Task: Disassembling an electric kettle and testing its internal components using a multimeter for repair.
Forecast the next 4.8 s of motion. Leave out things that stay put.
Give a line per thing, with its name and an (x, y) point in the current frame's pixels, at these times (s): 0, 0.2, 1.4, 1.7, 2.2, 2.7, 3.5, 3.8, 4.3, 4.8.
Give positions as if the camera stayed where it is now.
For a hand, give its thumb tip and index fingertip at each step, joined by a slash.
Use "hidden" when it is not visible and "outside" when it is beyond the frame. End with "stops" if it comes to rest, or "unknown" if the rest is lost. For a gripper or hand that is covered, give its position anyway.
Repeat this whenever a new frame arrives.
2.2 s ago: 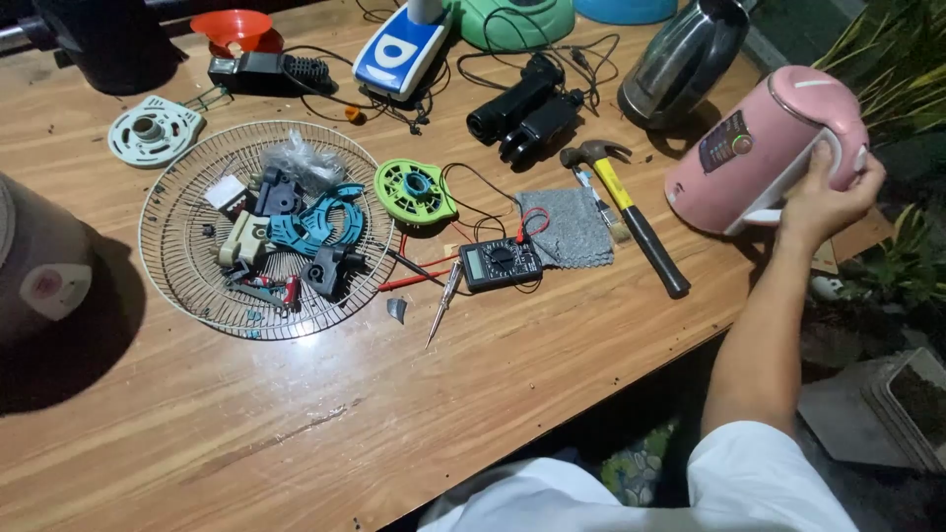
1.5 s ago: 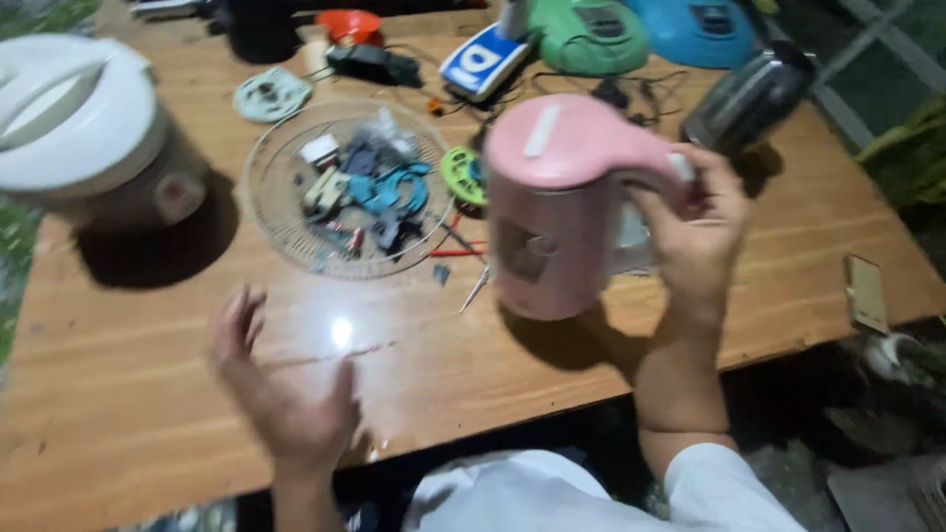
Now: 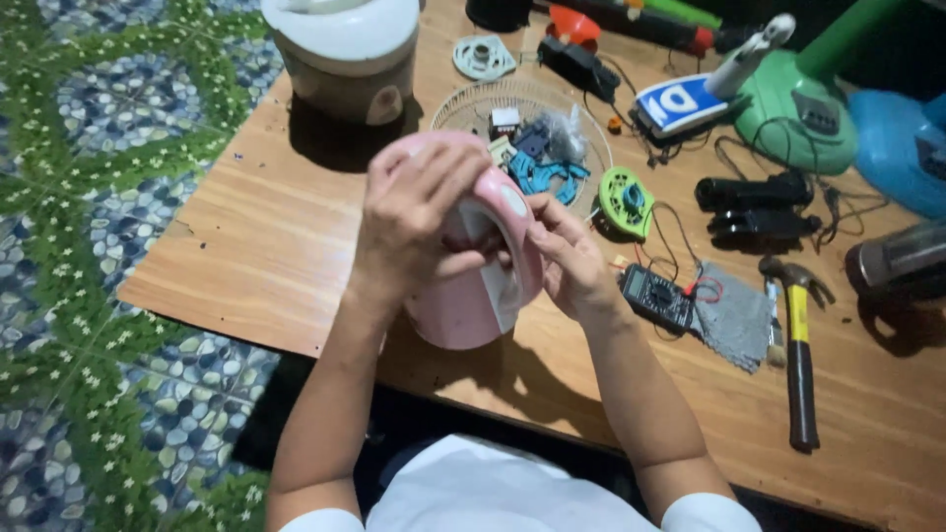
pink electric kettle: (458, 251) (457, 254) (405, 176) (416, 176) (417, 199) (450, 215) (431, 211) (415, 201) (431, 200) (453, 179)
clear-handled tester screwdriver: (603, 290) (603, 290) (603, 290) (603, 290) (603, 290) (588, 308) (600, 227) (555, 186) (615, 200) hidden
left hand: (503, 261)/(489, 154) (471, 214)/(466, 137) (433, 149)/(394, 118) (425, 149)/(408, 101) (427, 172)/(397, 188) (411, 152)/(403, 182) (315, 159)/(325, 163) (287, 150)/(333, 183) (324, 161)/(289, 130) (351, 109)/(355, 129)
right hand: (536, 224)/(515, 207) (518, 260)/(505, 220) (436, 209)/(431, 157) (428, 245)/(439, 172) (497, 270)/(499, 227) (598, 304)/(596, 295) (592, 246)/(598, 211) (546, 202)/(564, 163) (597, 216)/(594, 209) (518, 282)/(524, 245)

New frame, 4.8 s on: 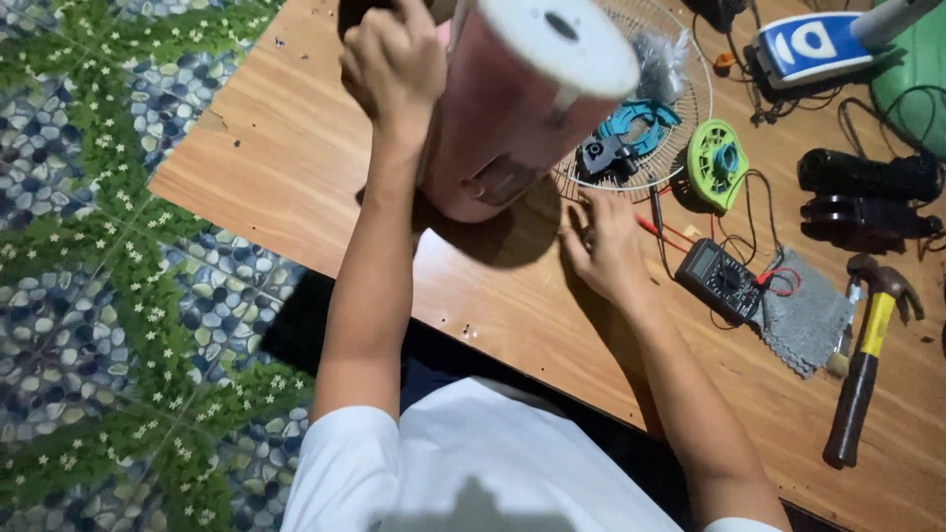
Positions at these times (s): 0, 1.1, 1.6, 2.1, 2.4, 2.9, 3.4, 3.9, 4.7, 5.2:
pink electric kettle: (517, 103) (511, 150) (419, 165) (375, 151) (381, 172) (417, 170) (394, 182) (362, 191) (354, 188) (345, 182)
left hand: outside/(409, 27) (413, 140)/(425, 181) (343, 235)/(384, 245) (329, 228)/(373, 240) (292, 282)/(358, 282) (315, 232)/(363, 250) (316, 223)/(285, 208) (224, 227)/(293, 212) (218, 216)/(271, 255) (223, 219)/(272, 255)
right hand: (570, 232)/(585, 191) (569, 87)/(572, 77) (440, 80)/(453, 62) (360, 170)/(407, 100) (347, 197)/(405, 136) (436, 191)/(457, 82) (434, 232)/(419, 119) (443, 227)/(438, 113) (421, 260)/(392, 128) (416, 253)/(371, 125)

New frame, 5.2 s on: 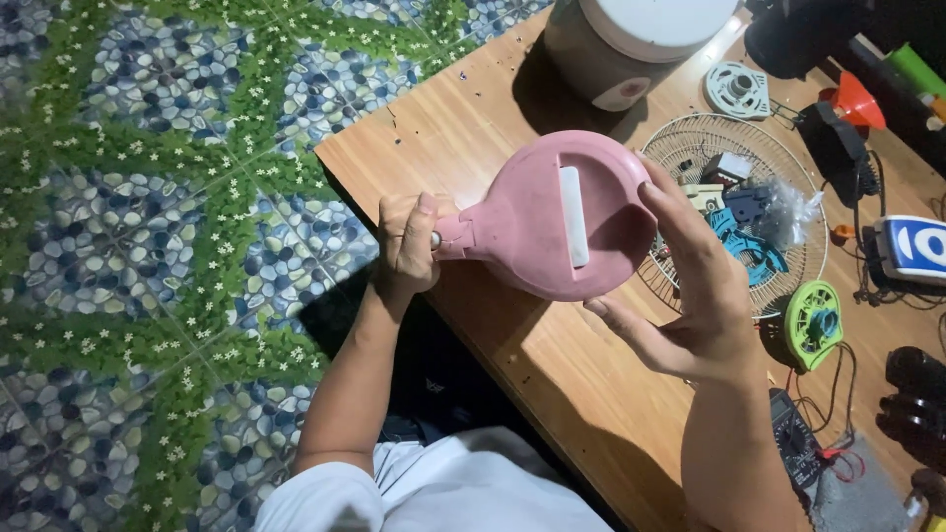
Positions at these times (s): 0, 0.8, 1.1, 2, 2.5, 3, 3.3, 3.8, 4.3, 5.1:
pink electric kettle: (559, 216) (550, 208) (555, 198) (565, 211) (572, 212) (563, 234) (563, 241) (562, 254) (564, 251) (583, 271)
left hand: (431, 199)/(443, 243) (418, 189)/(443, 218) (413, 219)/(447, 231) (485, 268)/(468, 223) (487, 276)/(459, 228) (484, 295)/(448, 245) (478, 306)/(447, 256) (462, 270)/(441, 272) (483, 303)/(449, 265) (503, 304)/(469, 270)
right hand: (587, 299)/(644, 192) (575, 299)/(626, 204) (588, 295)/(632, 193) (624, 315)/(661, 210) (631, 308)/(696, 169) (622, 321)/(690, 210) (640, 304)/(702, 218) (643, 332)/(709, 252) (649, 328)/(718, 267) (626, 338)/(636, 329)

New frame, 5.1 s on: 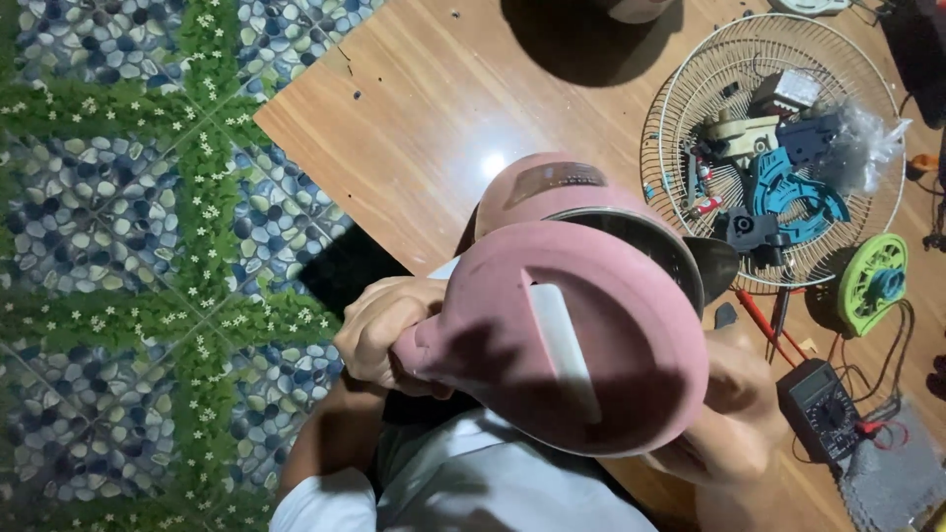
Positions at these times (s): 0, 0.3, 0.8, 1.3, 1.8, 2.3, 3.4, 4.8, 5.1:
pink electric kettle: (569, 307) (602, 207) (644, 189) (609, 218) (599, 221) (621, 192) (657, 196) (602, 234) (588, 219)
clear-handled tester screwdriver: (703, 350) (703, 350) (703, 350) (703, 350) (703, 350) (703, 350) (700, 347) (800, 329) (769, 296)
left hand: (466, 356)/(424, 311) (491, 310)/(460, 254) (617, 320)/(636, 344) (653, 312)/(650, 387) (673, 337)/(690, 395) (691, 263)/(724, 305) (642, 81)/(730, 73) (612, 29)/(639, 74) (579, 22)/(610, 69)
right hand: (624, 385)/(635, 381) (648, 304)/(680, 276) (691, 264)/(762, 195) (617, 364)/(701, 306) (652, 356)/(717, 324) (669, 366)/(753, 320) (691, 374)/(725, 344) (783, 333)/outside (754, 303)/(912, 304)

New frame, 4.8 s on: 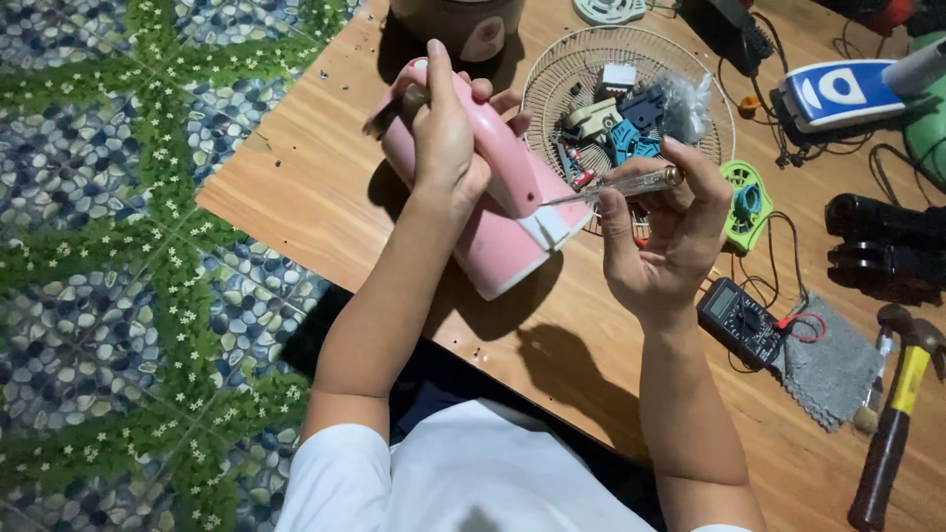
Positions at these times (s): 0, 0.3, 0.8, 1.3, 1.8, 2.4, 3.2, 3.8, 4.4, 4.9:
clear-handled tester screwdriver: (613, 188) (571, 171) (540, 159) (531, 157) (521, 167) (516, 171) (503, 181) (502, 182) (505, 168) (501, 177)
left hand: (430, 46)/(467, 73) (411, 50)/(449, 77) (403, 49)/(443, 75) (406, 50)/(446, 74) (407, 49)/(446, 77) (402, 51)/(444, 87) (403, 52)/(442, 80) (391, 57)/(442, 76) (420, 62)/(430, 70) (417, 63)/(437, 76)
right hand: (602, 193)/(669, 149) (571, 176)/(624, 122) (542, 158)/(584, 96) (531, 151)/(568, 96) (532, 164)/(521, 100) (509, 164)/(529, 135) (517, 163)/(526, 125) (524, 162)/(495, 108) (520, 178)/(492, 123) (510, 178)/(507, 115)

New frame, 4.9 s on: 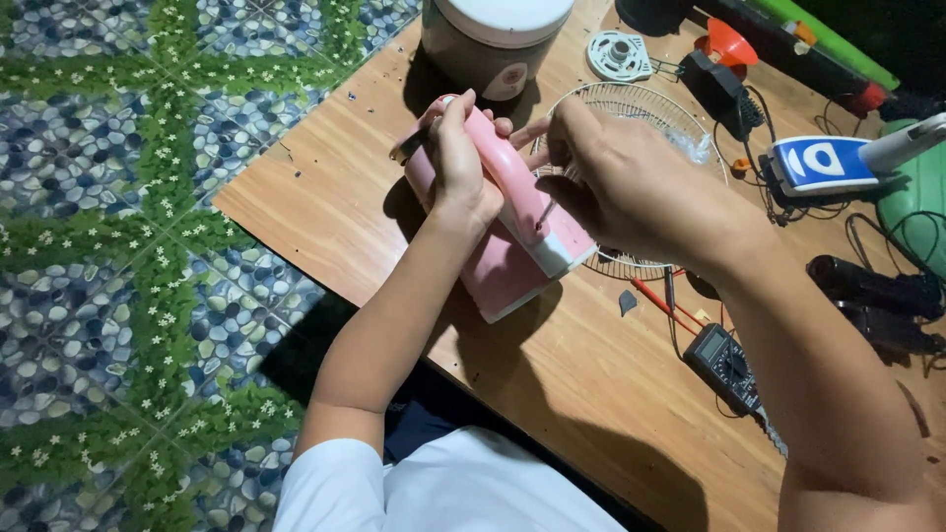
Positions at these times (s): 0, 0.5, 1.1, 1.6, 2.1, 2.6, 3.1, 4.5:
clear-handled tester screwdriver: (559, 197) (567, 192) (568, 188) (567, 191) (567, 190) (568, 191) (578, 192) hidden
left hand: (465, 94)/(480, 109) (466, 95)/(486, 111) (465, 96)/(490, 113) (464, 96)/(486, 112) (465, 95)/(486, 111) (465, 97)/(485, 112) (465, 96)/(491, 109) (439, 104)/(536, 97)
right hand: (551, 203)/(558, 146) (554, 206)/(561, 152) (567, 207)/(568, 154) (564, 197)/(568, 153) (560, 195)/(567, 147) (569, 214)/(562, 155) (557, 198)/(573, 161) (534, 185)/(558, 167)

